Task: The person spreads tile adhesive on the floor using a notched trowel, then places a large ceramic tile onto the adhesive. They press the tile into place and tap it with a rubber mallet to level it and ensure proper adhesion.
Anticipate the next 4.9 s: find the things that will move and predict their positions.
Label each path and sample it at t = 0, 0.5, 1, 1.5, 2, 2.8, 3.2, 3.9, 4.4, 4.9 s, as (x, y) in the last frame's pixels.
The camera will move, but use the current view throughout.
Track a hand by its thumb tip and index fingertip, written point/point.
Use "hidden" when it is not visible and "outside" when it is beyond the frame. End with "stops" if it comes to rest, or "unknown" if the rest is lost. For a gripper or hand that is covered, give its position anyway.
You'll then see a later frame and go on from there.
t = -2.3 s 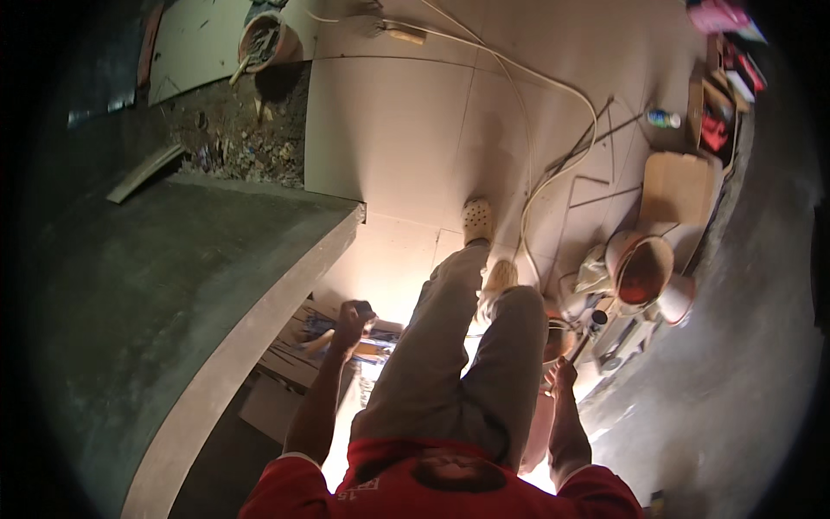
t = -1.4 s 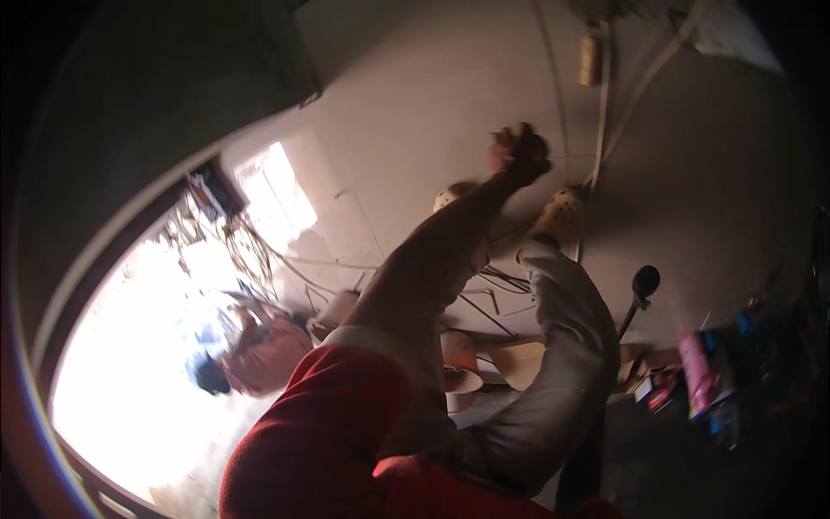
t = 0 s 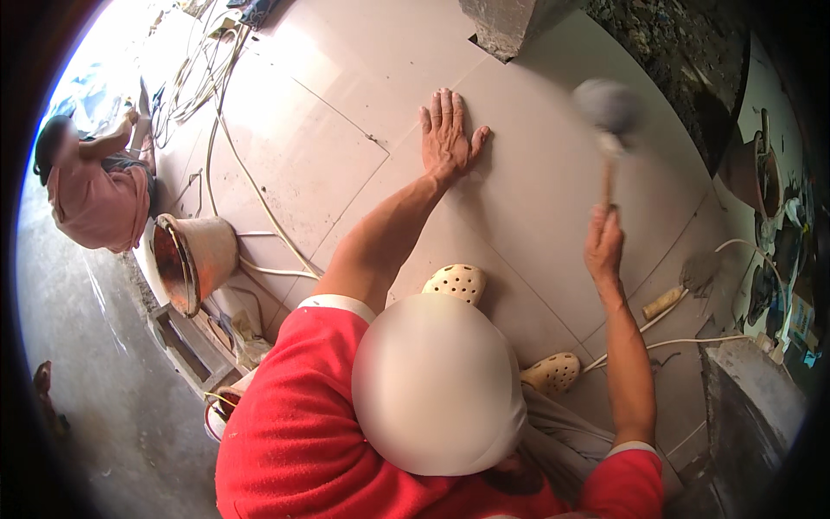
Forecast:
rubber mallet with wooden handle: (608, 156) (609, 141) (678, 145) (669, 201) (655, 253) (680, 155) (699, 146) (707, 157) (678, 173) (715, 126)
right hand: (595, 203)/(596, 206) (604, 179)/(614, 181) (646, 195)/(639, 199) (692, 225)/(693, 221) (641, 277)/(643, 277) (658, 205)/(654, 218) (672, 196)/(664, 205) (675, 199)/(672, 207) (670, 194)/(668, 202) (689, 168)/(681, 180)

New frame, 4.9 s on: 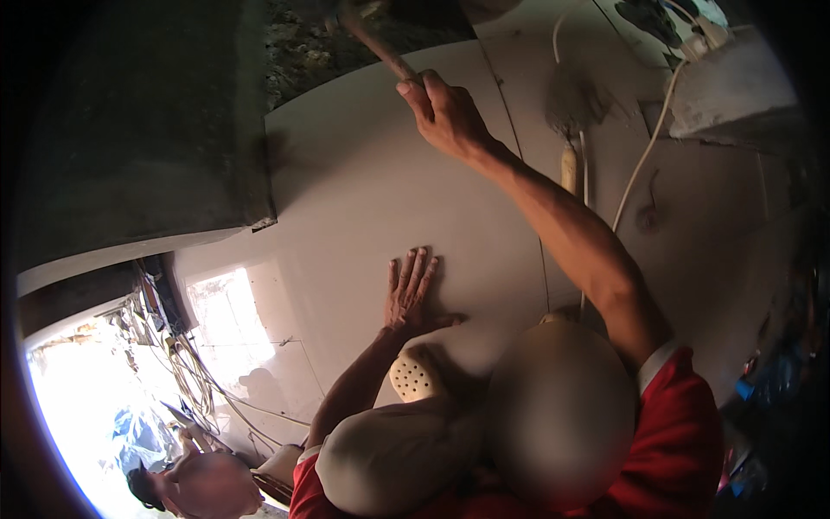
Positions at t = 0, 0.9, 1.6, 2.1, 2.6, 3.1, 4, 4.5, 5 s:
rubber mallet with wooden handle: (372, 42) (381, 37) outside (383, 40) (342, 118) (338, 63) (292, 77) (398, 102) (378, 42)
left hand: (458, 325)/(432, 257) (467, 323)/(442, 256) (402, 267)/(345, 242) (395, 247)/(338, 217) (393, 236)/(337, 202) (389, 237)/(333, 205) (430, 253)/(380, 204) unknown
right hand: (411, 95)/(429, 105) (402, 111)/(414, 106) (412, 60)/(410, 47) (401, 111)/(405, 88) (362, 137)/(373, 109) (372, 112)/(387, 109) (361, 152)/(377, 145) (399, 115)/(415, 124) (400, 89)/(419, 91)

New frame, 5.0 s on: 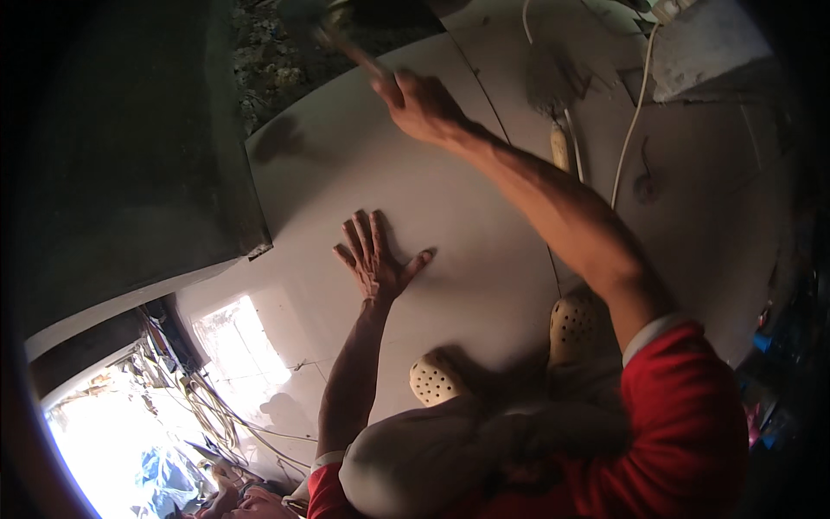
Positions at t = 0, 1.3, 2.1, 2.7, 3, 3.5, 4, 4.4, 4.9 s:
rubber mallet with wooden handle: (348, 48) hidden hidden (337, 32) (360, 58) (342, 30) (335, 51) (359, 54) (426, 131)
left hand: (429, 258)/(371, 214) (498, 251)/(440, 195) (512, 301)/(471, 233) (497, 270)/(444, 200) (486, 250)/(429, 181) (464, 214)/(393, 160) unknown
right hand: (377, 93)/(397, 92) (486, 124)/(490, 103) (495, 119)/(502, 118) (423, 122)/(437, 106) (419, 115)/(437, 109) (382, 81)/(395, 79) (357, 85)/(357, 74) (393, 100)/(400, 96) (461, 160)/(471, 151)

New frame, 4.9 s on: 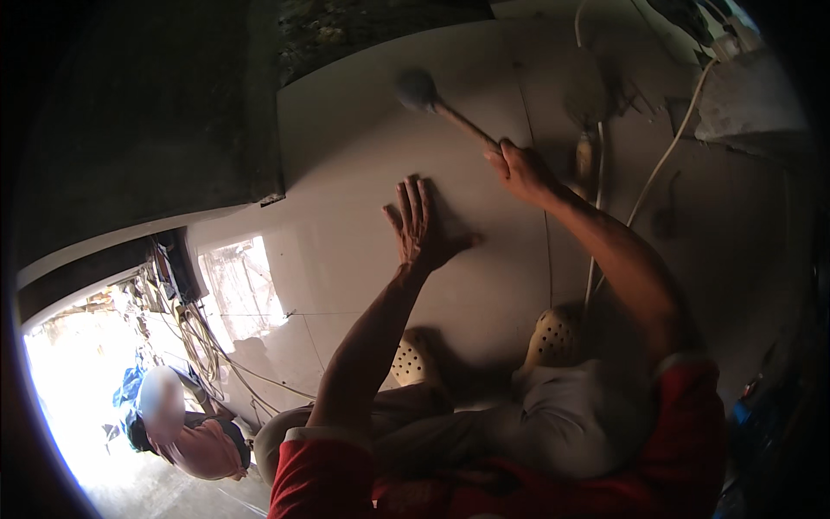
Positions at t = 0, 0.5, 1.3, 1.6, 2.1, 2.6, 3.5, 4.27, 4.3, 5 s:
rubber mallet with wooden handle: (450, 114) (444, 97) (453, 126) (454, 140) (455, 162) (342, 249) (281, 157) (356, 34) (348, 24) (428, 14)
left hand: (476, 241)/(417, 181) (471, 298)/(441, 216) (466, 303)/(444, 223) (466, 302)/(443, 225) (469, 301)/(444, 224) (468, 255)/(408, 223) unknown
right hand: (479, 150)/(492, 143) (499, 152)/(512, 153) (498, 160)/(511, 159) (497, 170)/(509, 154) (512, 178)/(525, 168) (440, 219)/(438, 199) (391, 124)/(397, 107) (419, 76)/(428, 67) (409, 70)/(414, 58) (444, 72)/(460, 61)

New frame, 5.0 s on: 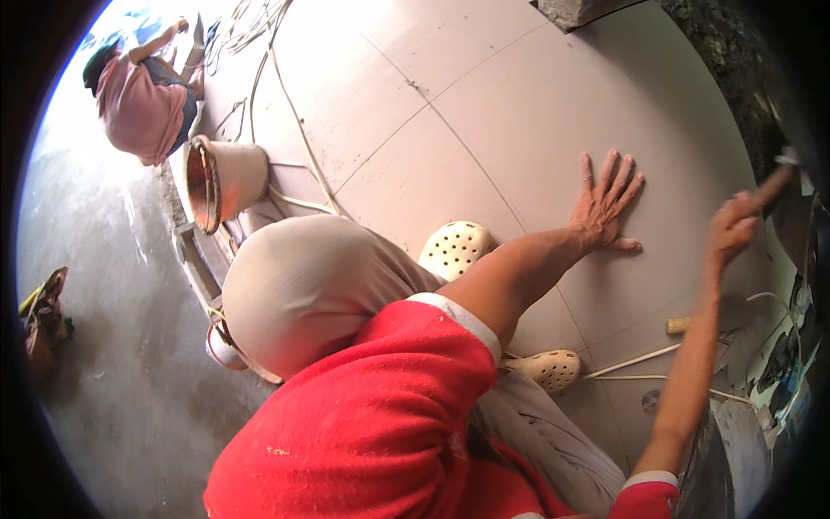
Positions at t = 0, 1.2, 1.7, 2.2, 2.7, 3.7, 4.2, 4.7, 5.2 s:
rubber mallet with wooden handle: (776, 182) (710, 143) (711, 190) (704, 187) (701, 193) (660, 180) (710, 213) (751, 249) (744, 233)
right hand: (738, 197)/(740, 200) (693, 169)/(708, 185) (682, 222)/(684, 234) (675, 226)/(679, 235) (687, 217)/(678, 225) (680, 249)/(689, 254) (712, 241)/(711, 247) (719, 245)/(710, 233) (711, 215)/(696, 200)

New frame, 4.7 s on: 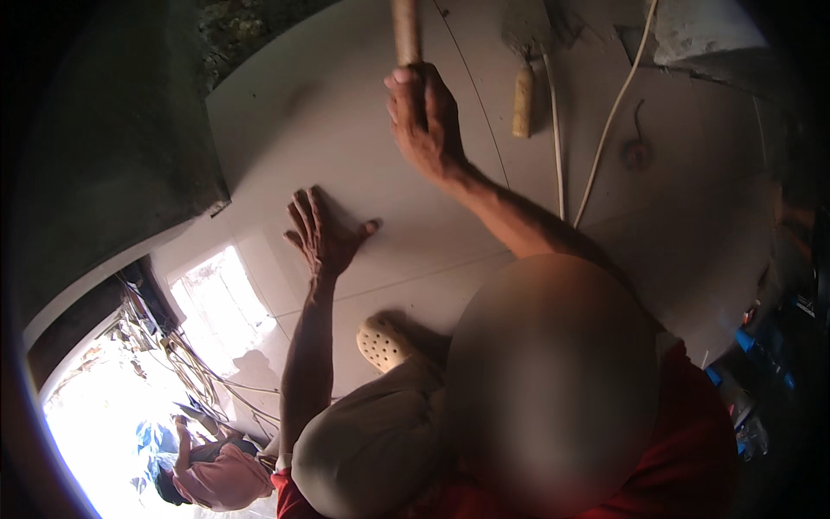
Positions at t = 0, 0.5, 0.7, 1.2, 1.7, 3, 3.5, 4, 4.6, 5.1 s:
rubber mallet with wooden handle: (407, 23) (404, 26) (340, 47) (368, 39) outside (393, 89) (385, 92) (367, 129) (343, 183) (368, 112)
left hand: (374, 229)/(312, 193) (372, 224)/(304, 192) (372, 222)/(302, 189) (374, 208)/(299, 182) (282, 189)/(241, 209) (281, 184)/(241, 207) (261, 199)/(235, 215) (390, 261)/(337, 215) (415, 275)/(370, 226) (407, 277)/(370, 220)
right hand: (394, 86)/(393, 90) (375, 87)/(365, 102) (356, 108)/(361, 118) (403, 86)/(410, 92) (384, 42)/(409, 19) (428, 130)/(447, 128) (407, 131)/(419, 140) (433, 108)/(453, 95) (437, 155)/(446, 126) (470, 128)/(484, 115)

